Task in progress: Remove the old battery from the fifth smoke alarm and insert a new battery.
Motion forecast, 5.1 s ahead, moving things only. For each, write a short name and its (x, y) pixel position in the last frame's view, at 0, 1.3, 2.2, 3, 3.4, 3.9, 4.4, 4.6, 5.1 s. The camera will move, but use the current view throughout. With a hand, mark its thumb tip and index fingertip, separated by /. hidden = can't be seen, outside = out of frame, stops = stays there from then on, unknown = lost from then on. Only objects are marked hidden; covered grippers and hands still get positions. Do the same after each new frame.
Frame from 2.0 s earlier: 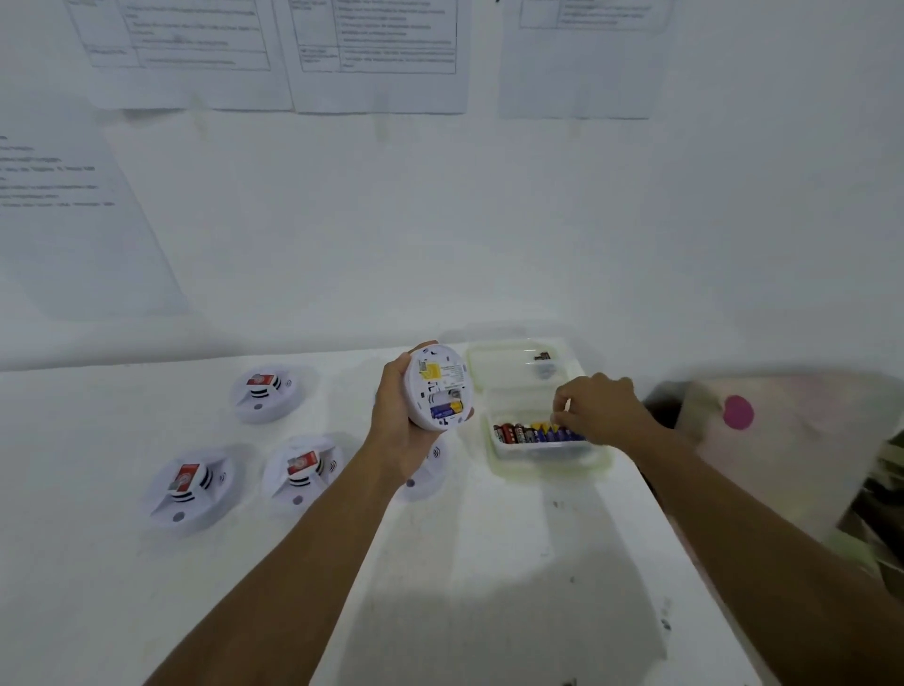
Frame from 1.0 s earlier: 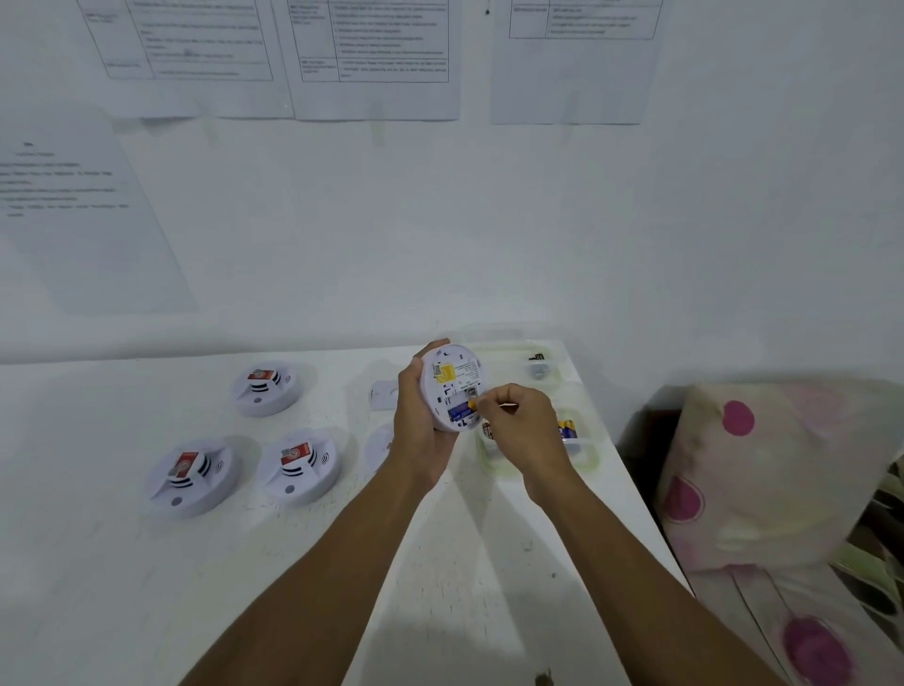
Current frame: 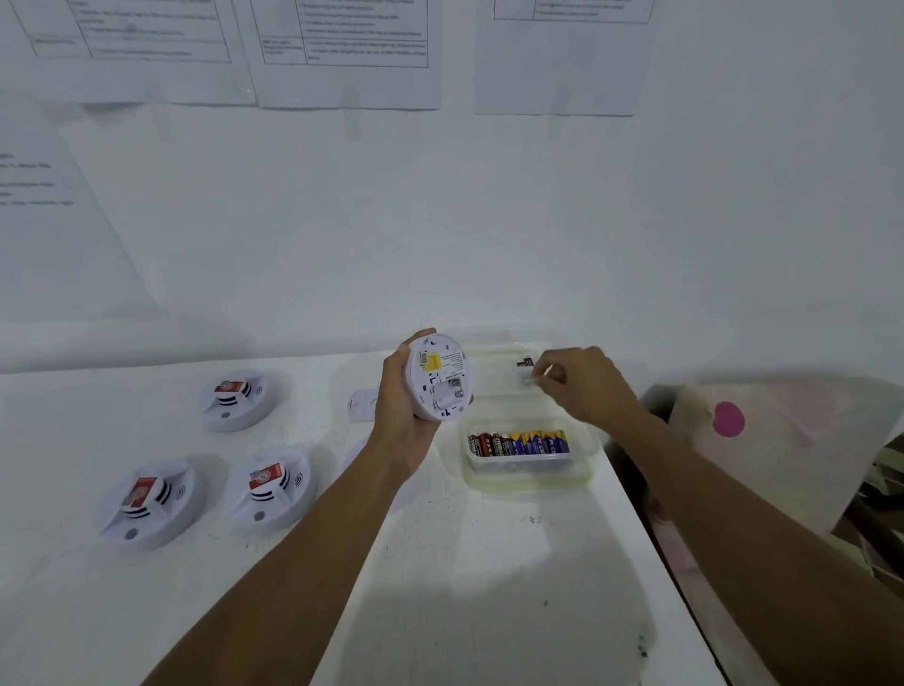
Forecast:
white round smoke alarm: (438, 376) (411, 357) (402, 350) (414, 349) (413, 352) (394, 352) (380, 357) stops
black battery: (528, 362) (512, 362) (420, 370) (428, 369) (426, 372) (407, 372) (392, 376) stops
black battery: (521, 364) (521, 364) (521, 364) (521, 364) (521, 364) (521, 364) (455, 366) (455, 367) (403, 342)
left hand: (412, 348)/(438, 337) (386, 331)/(412, 319) (377, 327)/(407, 313) (392, 323)/(419, 312) (393, 327)/(417, 317) (372, 328)/(395, 318) (356, 332)/(379, 323) stops
right hand: (536, 378)/(537, 382) (501, 348)/(500, 353) (439, 354)/(441, 358) (547, 356)/(535, 354) (549, 356)/(537, 349) (477, 359)/(480, 352) (453, 368)/(453, 367) (456, 370)/(455, 365) (417, 340)/(416, 331)

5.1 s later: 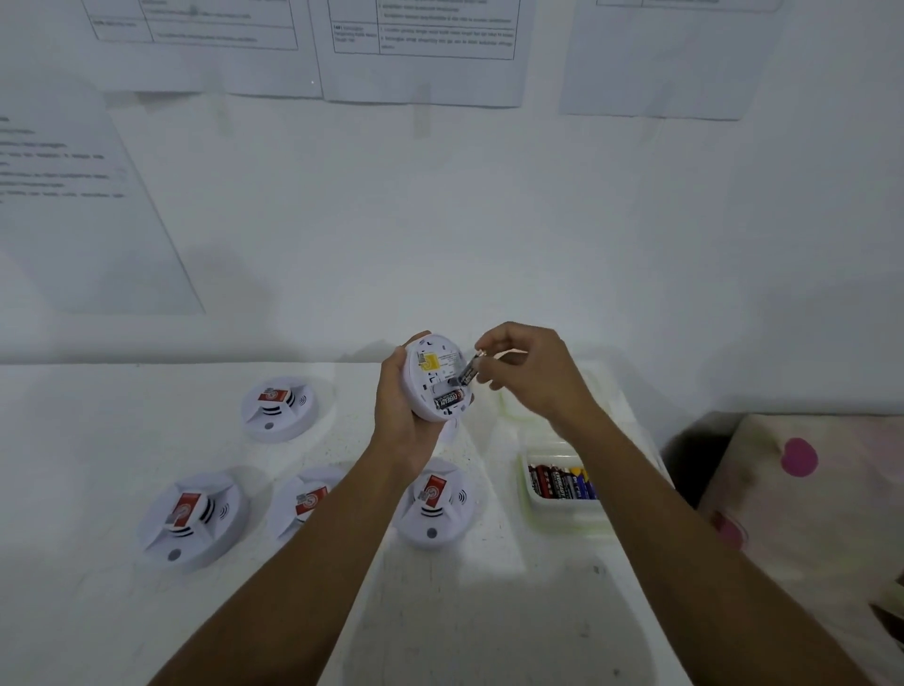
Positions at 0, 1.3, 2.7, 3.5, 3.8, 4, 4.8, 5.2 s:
white round smoke alarm: (436, 378) (346, 379) (388, 421) (441, 437) (434, 444) (434, 447) stops
small white battery cover: (449, 431) (382, 416) (347, 510) hidden hidden hidden hidden hidden
left hand: (415, 349)/(442, 338) (314, 354)/(345, 343) (355, 389)/(398, 373) (418, 429)/(418, 389) (410, 454)/(409, 408) (416, 460)/(411, 407) (419, 460)/(419, 420) (420, 456)/(422, 415)
right hand: (481, 363)/(480, 353) (412, 424)/(409, 400) (383, 438)/(390, 404) (455, 432)/(468, 395) (438, 478)/(457, 415) (433, 481)/(454, 416) (440, 485)/(457, 431) (440, 480)/(460, 427)

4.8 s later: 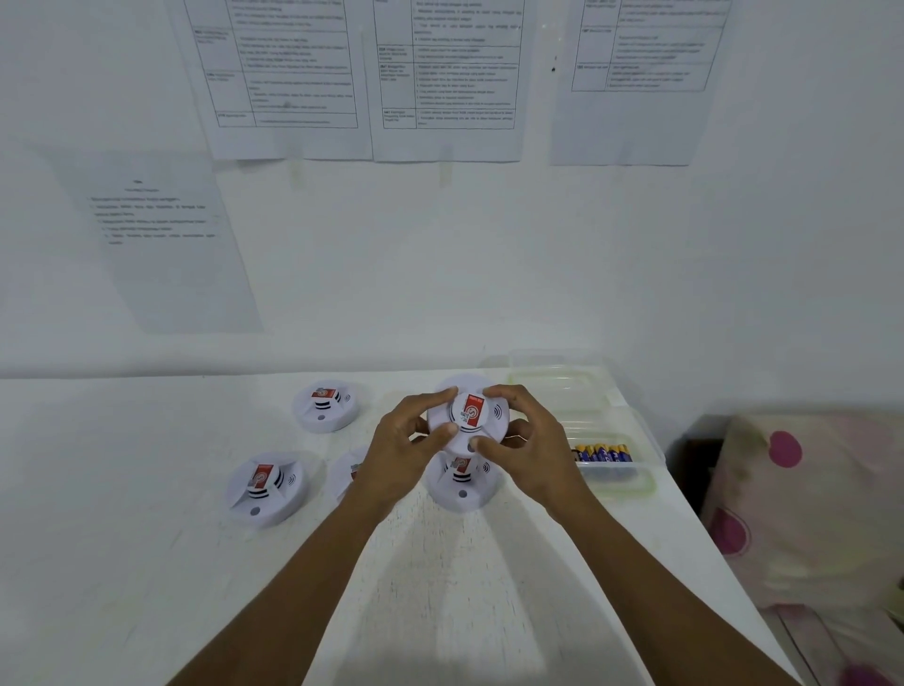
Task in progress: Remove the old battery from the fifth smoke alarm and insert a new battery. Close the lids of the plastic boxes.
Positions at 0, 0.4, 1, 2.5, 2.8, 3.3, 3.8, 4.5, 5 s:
white round smoke alarm: (468, 416) (469, 414) (467, 416) (466, 409) (464, 407) (459, 403) (458, 396) (440, 393) (437, 402)
left hand: (455, 421)/(454, 390) (456, 417)/(455, 387) (451, 419)/(452, 388) (452, 412)/(452, 382) (448, 409)/(448, 381) (445, 405)/(444, 378) (448, 406)/(443, 370) (432, 400)/(426, 380) (427, 405)/(420, 389)
right hand: (471, 440)/(483, 397) (472, 436)/(485, 394) (487, 424)/(484, 393) (485, 417)/(482, 386) (482, 414)/(479, 385) (474, 414)/(475, 381) (468, 411)/(473, 373) (450, 400)/(449, 376) (449, 408)/(444, 388)

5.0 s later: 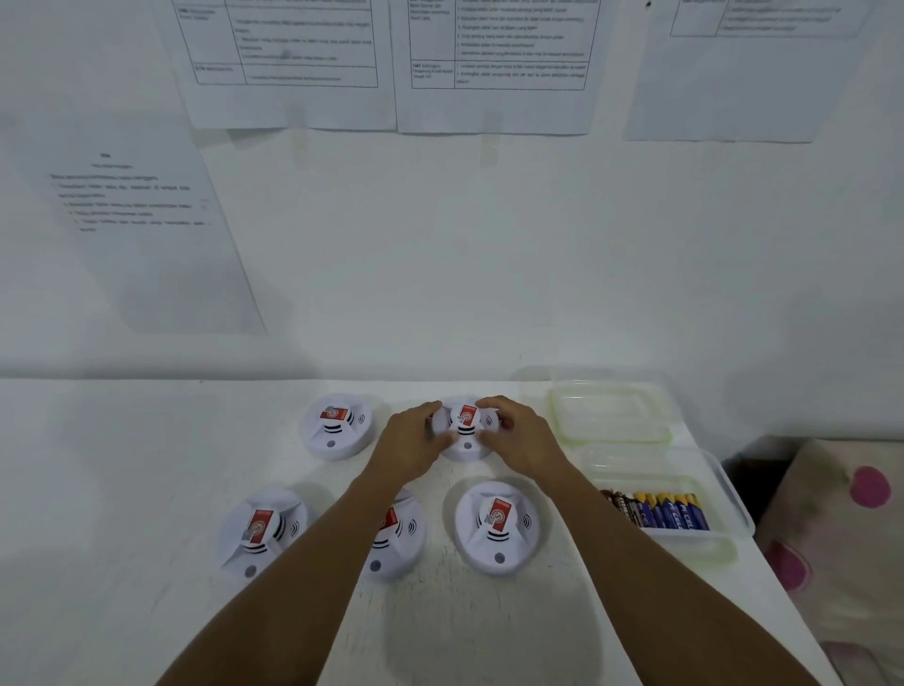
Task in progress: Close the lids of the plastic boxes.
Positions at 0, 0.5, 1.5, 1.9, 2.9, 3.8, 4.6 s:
clear plastic box of batteries: (664, 495) (664, 495) (639, 502) (663, 522) (680, 543) stops
clear lid with green rim: (678, 545) (678, 545) (646, 531) (776, 522) (711, 458) (680, 507) (672, 512)
left hand: (454, 433)/(445, 410) (554, 471)/(524, 402) (620, 547)/(559, 442) (646, 570)/(581, 453) (586, 434)/(595, 432) (606, 510)/(609, 487) (603, 520)/(585, 479)
right hand: (481, 437)/(475, 412) (598, 434)/(588, 415) (707, 522)/(715, 484) (852, 488)/(849, 446) (797, 436)/(798, 443) (743, 513)/(742, 491) (743, 514)/(738, 487)

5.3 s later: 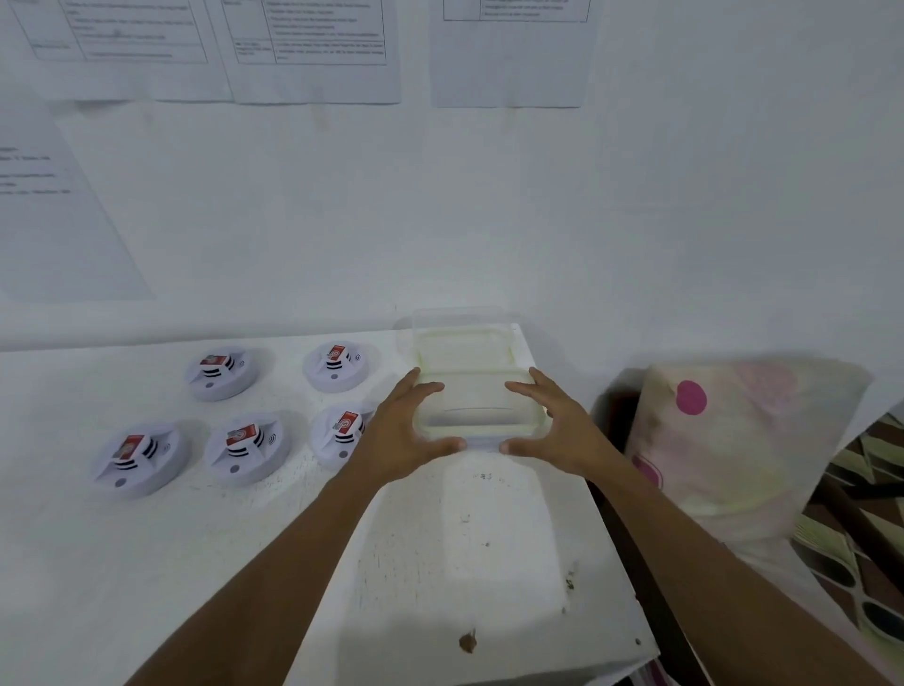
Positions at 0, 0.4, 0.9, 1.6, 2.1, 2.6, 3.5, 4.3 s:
clear plastic box: (465, 341) (465, 341) (465, 341) (465, 341) (465, 341) (465, 341) (456, 311) (462, 336)
clear lid with green rim: (465, 349) (465, 349) (465, 349) (465, 349) (465, 349) (465, 349) (476, 351) (483, 273)
left hand: (466, 439)/(443, 383) (466, 442)/(444, 390) (440, 396)/(417, 390) (479, 424)/(444, 375) (470, 409)/(447, 375) (468, 380)/(443, 348) (435, 338)/(406, 292) (420, 300)/(417, 293)
right hand: (498, 449)/(504, 384) (494, 447)/(504, 392) (510, 410)/(534, 416) (500, 391)/(497, 387) (499, 388)/(499, 392) (499, 360)/(503, 363) (532, 340)/(532, 325) (545, 248)/(544, 229)

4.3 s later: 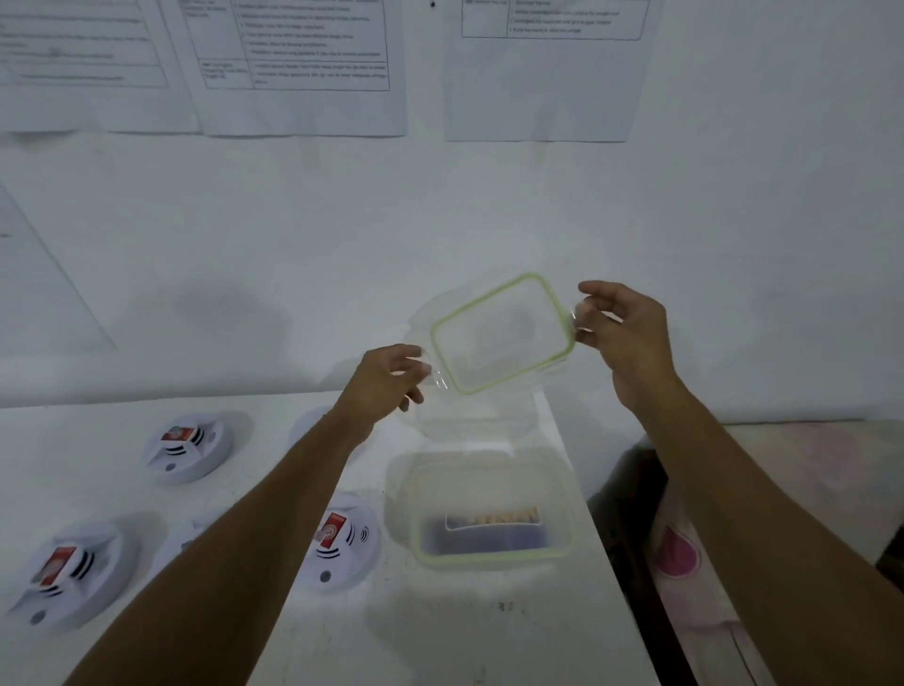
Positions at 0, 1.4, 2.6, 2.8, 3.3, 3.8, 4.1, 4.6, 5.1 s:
clear plastic box of batteries: (489, 516) (489, 516) (489, 516) (489, 516) (489, 516) (489, 516) (489, 516) (489, 519) (493, 489)
clear lid with green rim: (490, 506) (490, 506) (490, 506) (490, 506) (490, 506) (490, 506) (490, 506) (490, 505) (493, 477)
clear lid with green rim: (501, 332) (476, 391) (475, 398) (474, 401) (477, 401) (476, 401) (480, 394) stops
left hand: (426, 368)/(423, 356) (443, 416)/(424, 385) (459, 393)/(441, 365) (458, 395)/(442, 369) (455, 389)/(427, 359) (430, 419)/(421, 398) (434, 406)/(423, 387) (438, 509)/(417, 468) (446, 479)/(417, 444)
right hand: (580, 313)/(579, 290) (515, 411)/(530, 382) (492, 385)/(498, 363) (492, 381)/(496, 371) (505, 375)/(515, 361) (529, 410)/(534, 392) (530, 397)/(536, 382) (550, 506)/(556, 478) (548, 487)/(556, 454)

